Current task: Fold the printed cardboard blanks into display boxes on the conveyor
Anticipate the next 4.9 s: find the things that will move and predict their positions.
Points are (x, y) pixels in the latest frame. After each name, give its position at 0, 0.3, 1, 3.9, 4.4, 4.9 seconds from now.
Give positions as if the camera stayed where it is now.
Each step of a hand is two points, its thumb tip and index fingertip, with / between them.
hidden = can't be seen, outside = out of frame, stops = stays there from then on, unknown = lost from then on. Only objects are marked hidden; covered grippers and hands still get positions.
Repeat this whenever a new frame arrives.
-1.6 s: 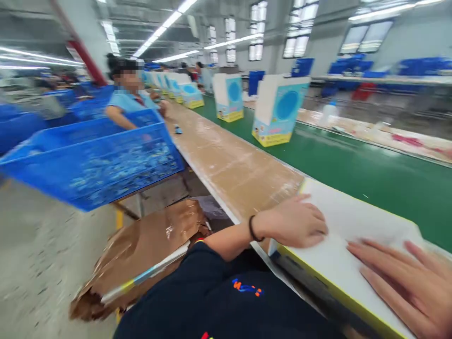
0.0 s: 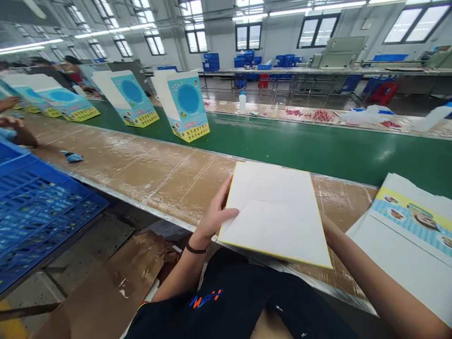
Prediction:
blue and yellow printed cardboard box: (275, 212) (274, 186) (307, 119) (237, 115) stops
blue and yellow printed cardboard box: (410, 240) (410, 240) (410, 240) (284, 173) (253, 171) (262, 176)
left hand: (241, 210)/(235, 174) (231, 186)/(225, 157) (240, 201)/(243, 195) (213, 114)/(206, 120) (222, 127)/(223, 142) (252, 124)/(240, 141)

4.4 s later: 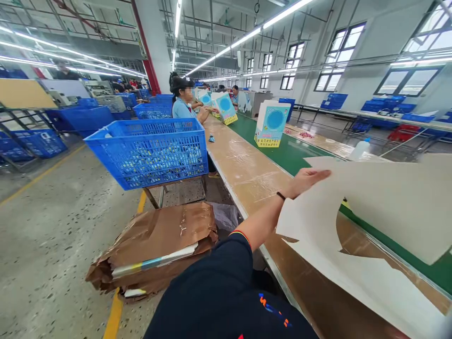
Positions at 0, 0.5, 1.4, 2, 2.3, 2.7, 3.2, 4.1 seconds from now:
blue and yellow printed cardboard box: (367, 231) (364, 243) (328, 277) (345, 303) (351, 284) (343, 292) (355, 280) (338, 278)
left hand: (340, 168)/(326, 179) (382, 181)/(351, 189) unknown

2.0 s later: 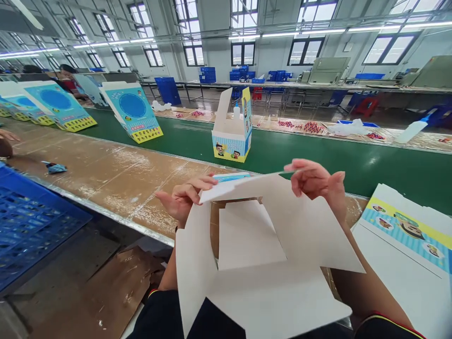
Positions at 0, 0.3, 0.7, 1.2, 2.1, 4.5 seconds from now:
blue and yellow printed cardboard box: (258, 250) (260, 226) (260, 235) (258, 224) (257, 222) (261, 138)
blue and yellow printed cardboard box: (405, 250) (405, 250) (405, 250) (405, 250) (405, 250) (426, 285)
left hand: (152, 194)/(196, 208) (229, 188)/(215, 208) (247, 215)/(249, 219) (229, 241)/(235, 204) (224, 231)/(210, 193) (228, 206)/(228, 201)
right hand: (337, 167)/(290, 164) (294, 174)/(279, 209) (251, 216)/(260, 217) (293, 223)/(283, 190) (297, 206)/(287, 198) outside

